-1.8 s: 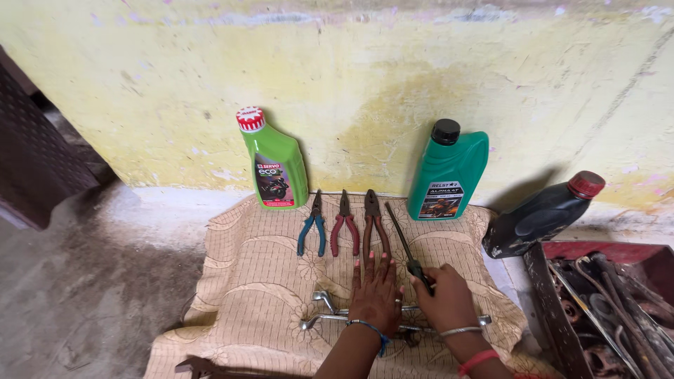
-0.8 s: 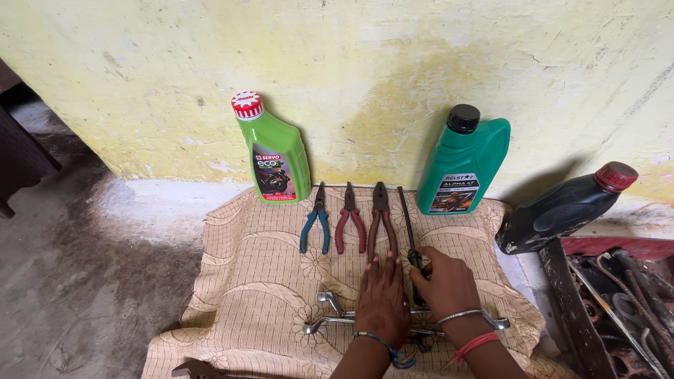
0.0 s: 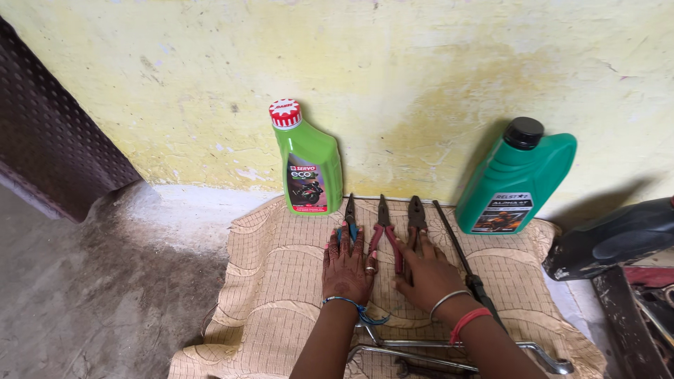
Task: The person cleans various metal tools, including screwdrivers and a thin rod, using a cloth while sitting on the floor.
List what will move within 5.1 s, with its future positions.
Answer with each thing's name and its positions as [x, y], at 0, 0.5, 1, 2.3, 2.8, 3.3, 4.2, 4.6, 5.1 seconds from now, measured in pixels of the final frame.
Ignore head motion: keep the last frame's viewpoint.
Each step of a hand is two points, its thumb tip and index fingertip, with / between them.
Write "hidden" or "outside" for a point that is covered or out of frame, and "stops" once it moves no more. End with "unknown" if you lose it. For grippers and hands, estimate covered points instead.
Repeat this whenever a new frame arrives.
dark-handled screwdriver: [470, 274] [470, 274] [470, 274] [470, 274] [470, 274] [441, 268] [426, 267] stops
large brown pliers: [418, 232] [423, 233] [423, 233] [406, 235] [402, 233] [408, 240] stops
right hand: [397, 285]/[398, 241] [373, 266]/[370, 238] [372, 277]/[363, 247] [396, 265]/[402, 226] [391, 262]/[398, 223] [444, 257]/[444, 239] [432, 258]/[435, 240] stops

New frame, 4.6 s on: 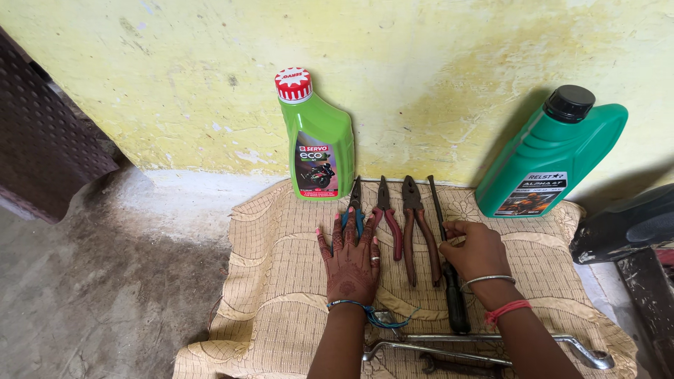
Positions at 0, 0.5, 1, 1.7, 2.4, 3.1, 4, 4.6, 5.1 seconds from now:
dark-handled screwdriver: [447, 258] [452, 260] [452, 257] [456, 251] [471, 293] [482, 276] stops
left hand: [376, 244]/[370, 212] [377, 249]/[371, 214] [376, 243]/[371, 212] [376, 245]/[374, 213] [358, 270]/[330, 241] outside/[366, 368] outside outside outside
right hand: [443, 246]/[445, 227] [444, 248]/[450, 226] [445, 246]/[451, 229] [449, 248]/[455, 232] [461, 298]/[480, 266] outside/[486, 377] outside outside outside

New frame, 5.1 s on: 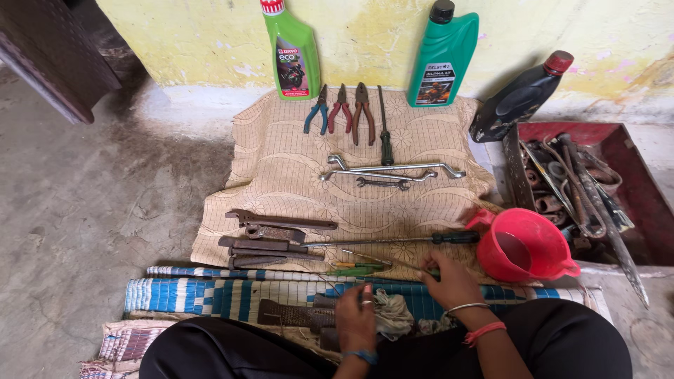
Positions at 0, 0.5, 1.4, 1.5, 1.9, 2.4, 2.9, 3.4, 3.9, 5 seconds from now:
long green-handled screwdriver: [403, 271] [384, 252] [428, 214] [437, 209] [470, 205] [470, 220] [474, 222] [481, 229] [476, 237] [477, 235]
pale patterned rag: [433, 326] [433, 326] [476, 280] [478, 268] [537, 254] [515, 242] [513, 243] [511, 243] [509, 244] hidden
left hand: [367, 291]/[365, 292] [380, 299]/[369, 289] [433, 268]/[432, 270] [441, 265]/[437, 265] [466, 253]/[458, 252] [466, 261]/[458, 255] [469, 261]/[458, 258] [478, 266]/[468, 262] [472, 276]/[462, 273] [472, 276]/[459, 272]
right hand: [416, 275]/[422, 269] [430, 296]/[444, 289] [502, 278]/[497, 257] [506, 278]/[498, 262] [564, 251]/[564, 228] [519, 236]/[515, 236] [512, 248]/[513, 239] [501, 247]/[499, 247] [515, 220]/[516, 239] [504, 250]/[506, 251]

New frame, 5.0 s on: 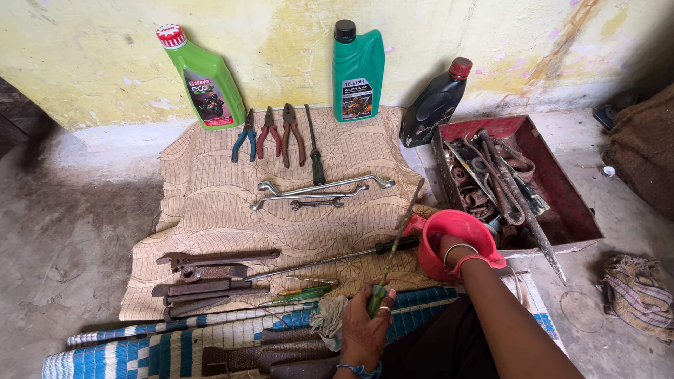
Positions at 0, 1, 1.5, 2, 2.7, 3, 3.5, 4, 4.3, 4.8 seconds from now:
pale patterned rag: hidden [448, 244] [447, 241] [463, 227] [463, 219] [464, 219] [459, 220] [456, 227] [468, 220] [469, 221]
right hand: [439, 248]/[442, 248] [456, 232]/[449, 233] [459, 231]/[446, 232] [467, 219]/[456, 219] [459, 203]/[451, 219] [449, 207]/[454, 215] [452, 207]/[452, 224] [459, 221]/[448, 221] [467, 221]/[467, 222] [470, 215]/[469, 219]

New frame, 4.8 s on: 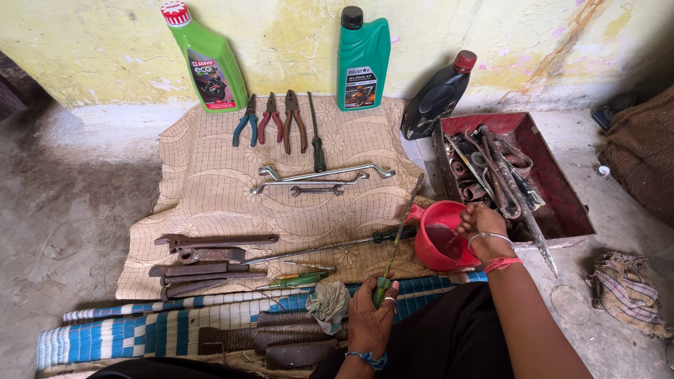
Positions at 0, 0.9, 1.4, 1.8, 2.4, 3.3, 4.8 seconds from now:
long green-handled screwdriver: [397, 242] [396, 240] [390, 240] [382, 246] [337, 255] [242, 282] [235, 291]
pale patterned rag: [470, 214] [473, 217] [455, 216] [451, 229] [362, 287] [326, 313] [299, 328]
left hand: [396, 283]/[391, 277] [396, 280]/[390, 274] [390, 281]/[388, 275] [380, 290]/[371, 281] [346, 310]/[346, 303] [263, 334]/[270, 322] [272, 336]/[260, 330]
right hand: [471, 207]/[470, 212] [480, 198]/[474, 211] [451, 210]/[458, 199] [449, 224]/[455, 224] [363, 293]/[359, 276] [342, 290]/[339, 292] [324, 306]/[323, 312]

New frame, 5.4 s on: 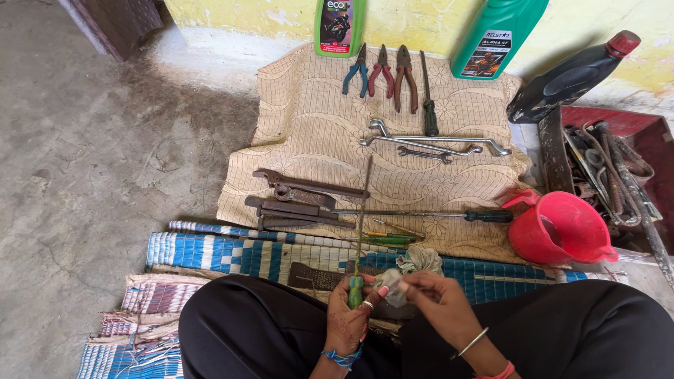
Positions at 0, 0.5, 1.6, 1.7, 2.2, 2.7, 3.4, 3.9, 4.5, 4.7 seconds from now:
long green-handled screwdriver: [360, 234] [337, 233] [343, 237] [346, 237] [341, 238] [378, 245] [397, 265] [420, 265] [415, 272] [402, 261]
pale patterned rag: [392, 286] [398, 287] [400, 276] [399, 275] [419, 270] [373, 270] [409, 247] [427, 254] [421, 251] [400, 263]
left hand: [384, 289]/[375, 278] [367, 284]/[360, 271] [372, 283]/[355, 256] [372, 285]/[356, 257] [355, 274]/[352, 256] [346, 288]/[348, 266] [372, 289]/[368, 265] [409, 298]/[379, 261] [400, 302]/[382, 270] [385, 298]/[373, 270]
right hand: [405, 290]/[398, 284] [409, 265]/[404, 263] [417, 281]/[416, 252] [418, 283]/[415, 256] [450, 249]/[444, 250] [382, 276]/[382, 265] [421, 225]/[415, 222] [461, 202]/[450, 208] [451, 218]/[435, 226] [410, 250]/[395, 253]

